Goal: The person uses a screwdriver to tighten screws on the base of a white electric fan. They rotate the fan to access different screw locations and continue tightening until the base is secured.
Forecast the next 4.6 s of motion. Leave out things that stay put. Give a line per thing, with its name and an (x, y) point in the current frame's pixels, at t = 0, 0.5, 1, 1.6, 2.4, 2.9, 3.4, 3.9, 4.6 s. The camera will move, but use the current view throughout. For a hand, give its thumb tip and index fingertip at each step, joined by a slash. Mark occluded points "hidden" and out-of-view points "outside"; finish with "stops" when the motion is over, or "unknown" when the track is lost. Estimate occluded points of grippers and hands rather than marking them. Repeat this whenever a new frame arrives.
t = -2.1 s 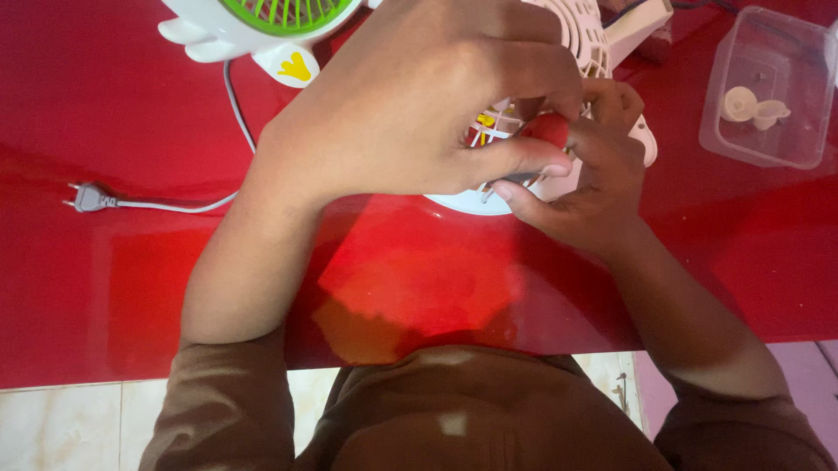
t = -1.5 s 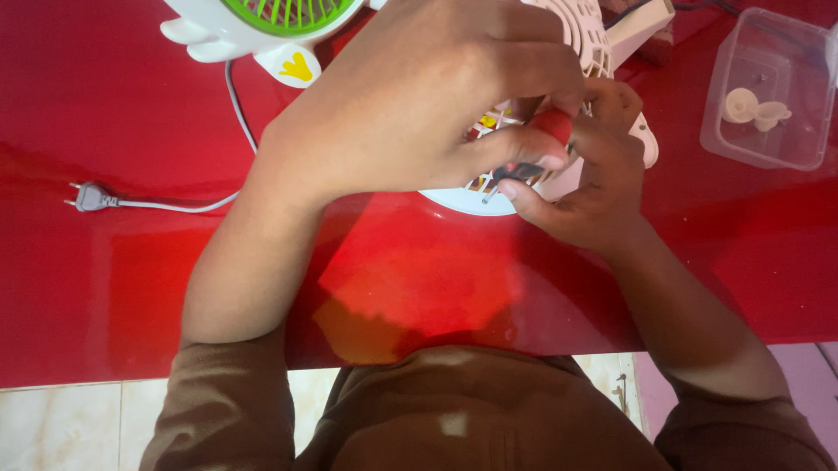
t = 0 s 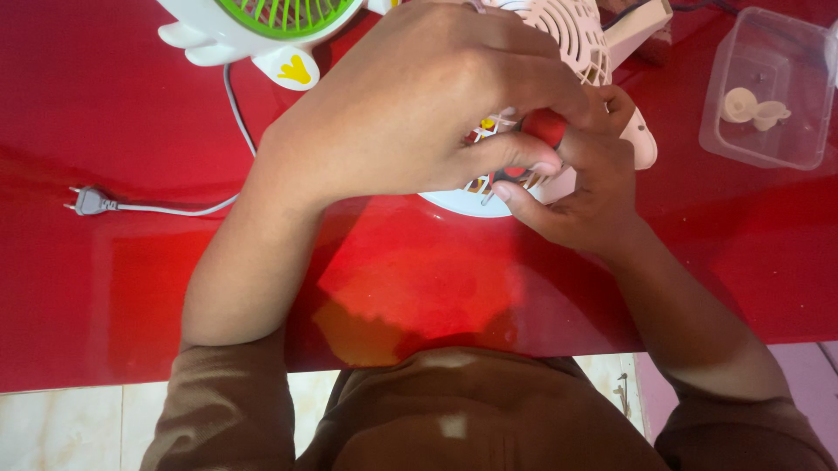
left hand: (541, 159)/(580, 121) (559, 191)/(568, 116) (552, 181)/(545, 111) (561, 170)/(511, 105) (546, 204)/(585, 124) (551, 196)/(562, 138) (553, 190)/(555, 133) (545, 187)/(579, 122) (553, 200)/(557, 131)
right hand: (506, 183)/(514, 152) (499, 191)/(494, 162) (498, 193)/(506, 161) (491, 194)/(488, 174) (486, 207)/(512, 146) (506, 194)/(499, 164) (522, 194)/(513, 150) (526, 184)/(530, 118) (504, 199)/(502, 179)

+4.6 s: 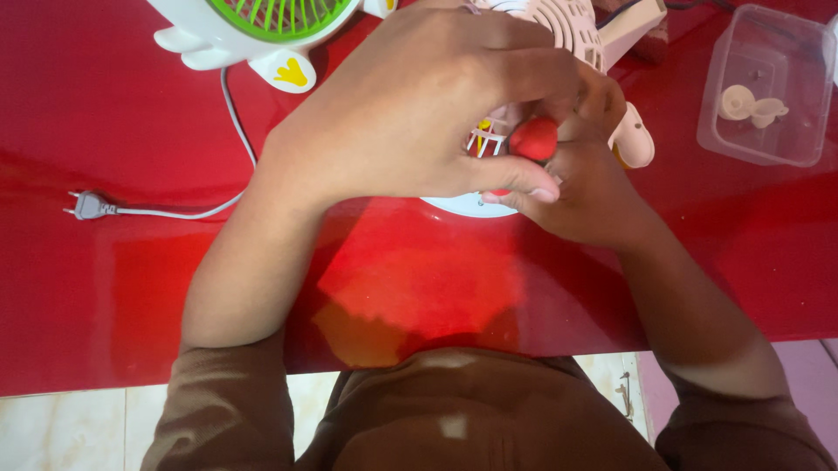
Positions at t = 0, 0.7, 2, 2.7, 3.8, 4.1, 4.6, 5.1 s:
red and black screwdriver: (521, 157) (529, 156) (509, 75) (506, 74) (758, 34) (719, 40) (615, 110) (549, 160)
small white electric fan: (513, 98) (513, 98) (513, 98) (513, 98) (512, 94) (507, 90) (478, 84) (477, 83)
left hand: (551, 200)/(554, 130) (555, 185)/(541, 140) (468, 110)/(474, 15) (498, 109)/(470, 28) (582, 163)/(556, 24) (543, 162)/(560, 39) (446, 151)/(514, 47) (553, 155)/(600, 103)
right hand: (504, 199)/(502, 178) (525, 190)/(507, 182) (496, 200)/(509, 163) outside (699, 70)/(676, 74) (655, 83)/(662, 92) (564, 148)/(571, 141) (503, 197)/(499, 179)

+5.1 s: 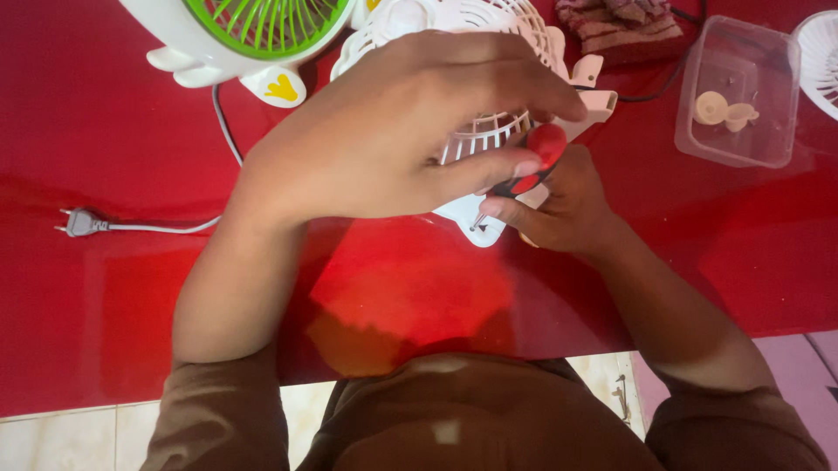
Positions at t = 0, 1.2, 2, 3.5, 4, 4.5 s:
red and black screwdriver: (524, 170) (500, 190) (492, 186) (504, 182) stops
left hand: (522, 167)/(561, 119) (522, 212)/(515, 170) (533, 216)/(481, 148) (512, 191)/(513, 148) (517, 197)/(523, 142) (531, 211)/(507, 133)
right hand: (486, 206)/(482, 189) (472, 223)/(482, 150) (481, 218)/(479, 196) (484, 215)/(476, 186) (480, 217)/(475, 195) (476, 219)/(468, 197)

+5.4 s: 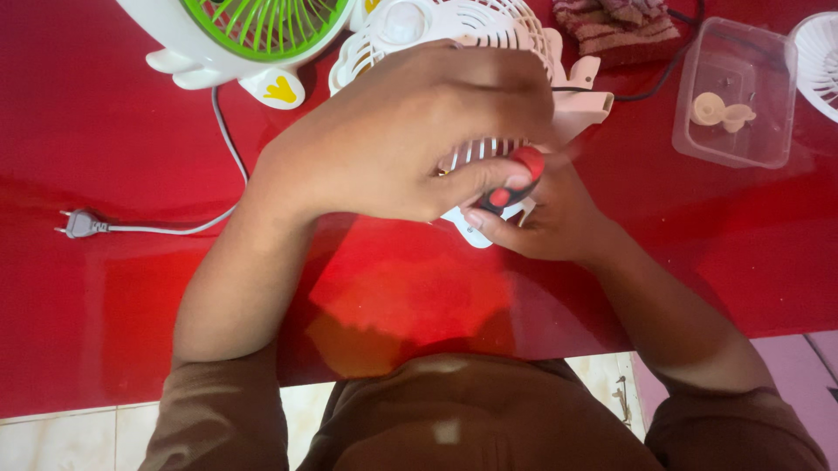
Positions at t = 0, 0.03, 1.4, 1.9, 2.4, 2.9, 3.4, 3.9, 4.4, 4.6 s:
left hand: (520, 188)/(541, 146) (525, 191)/(539, 142) (534, 196)/(557, 116) (535, 209)/(527, 123) (541, 212)/(529, 127) (545, 212)/(525, 124) (505, 192)/(527, 147) (536, 198)/(510, 151) (566, 177)/(542, 145) (550, 190)/(581, 141)
right hand: (473, 217)/(465, 193) (473, 216)/(464, 193) (480, 221)/(478, 199) (481, 223)/(491, 181) (489, 211)/(490, 194) (488, 214)/(476, 190) (486, 217)/(476, 191) (478, 240)/(465, 207) (481, 239)/(486, 222) (476, 239)/(483, 221)

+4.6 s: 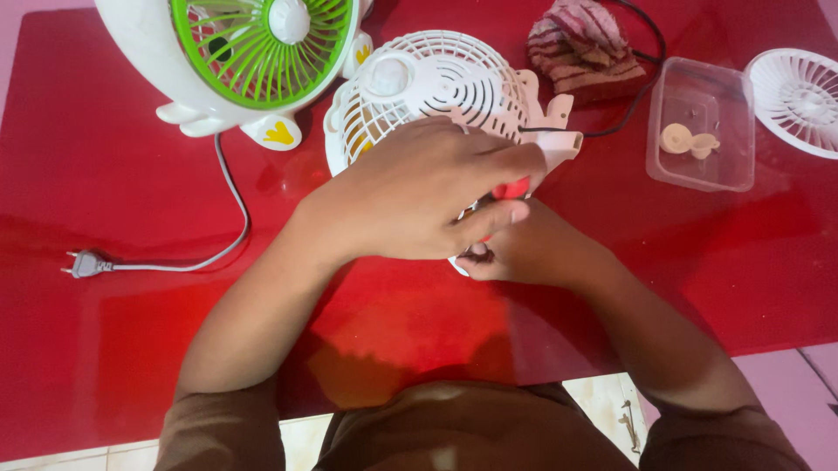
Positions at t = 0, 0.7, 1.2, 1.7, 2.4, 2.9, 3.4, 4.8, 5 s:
red and black screwdriver: (499, 209) (506, 228) (503, 218) (508, 224) (493, 186) (437, 136) (450, 143) (590, 156) (576, 165)
small white electric fan: (432, 136) (432, 136) (432, 136) (432, 136) (432, 136) (432, 136) (432, 136) (443, 130) (446, 125)
left hand: (523, 217)/(548, 173) (540, 259)/(554, 219) (524, 255)/(521, 203) (539, 249)/(550, 208) (506, 204)/(549, 130) (450, 140)/(470, 68) (463, 155)/(478, 97) (476, 188)/(493, 89) (468, 173)/(505, 88)
right hand: (464, 262)/(470, 244) (474, 259)/(463, 238) (474, 262)/(464, 241) (479, 265)/(470, 244) (486, 262)/(490, 256) (742, 94)/(752, 90) (745, 100)/(751, 90) (542, 174)/(542, 184) (530, 186)/(531, 195)

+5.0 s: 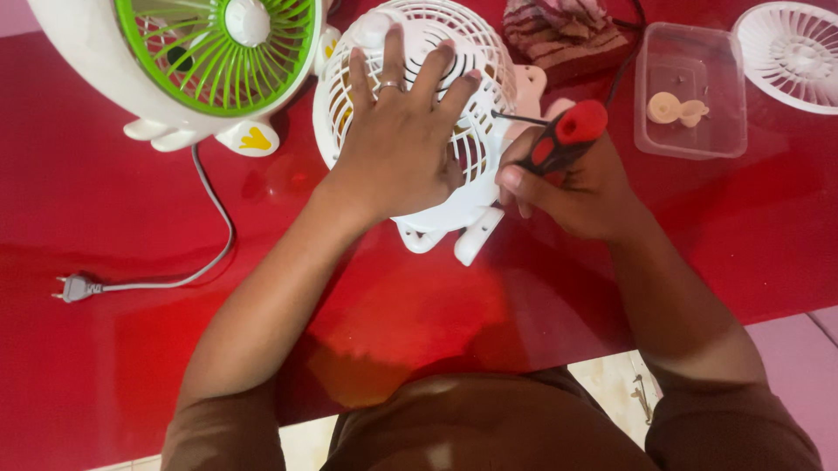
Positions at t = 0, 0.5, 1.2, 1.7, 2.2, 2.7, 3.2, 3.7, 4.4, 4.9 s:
red and black screwdriver: (555, 147) (520, 186) (462, 211) (456, 210) (443, 226) (437, 226) (435, 230) stops
small white electric fan: (418, 118) (405, 131) (382, 135) stops
left hand: (447, 164)/(475, 71) (419, 155)/(454, 108) (488, 247)/(497, 194) (485, 240)/(476, 204) (449, 255)/(462, 204) (450, 257)/(468, 211) (457, 259)/(464, 212) (449, 241)/(463, 210) (458, 270)/(455, 197) (447, 263)/(444, 211)
right hand: (510, 173)/(512, 182) (473, 255)/(463, 208) (437, 252)/(446, 209) (439, 251)/(438, 209) (433, 263)/(437, 190) (441, 255)/(440, 212) (438, 259)/(436, 203) (440, 252)/(434, 209) (439, 268)/(448, 212) (437, 262)/(447, 209)

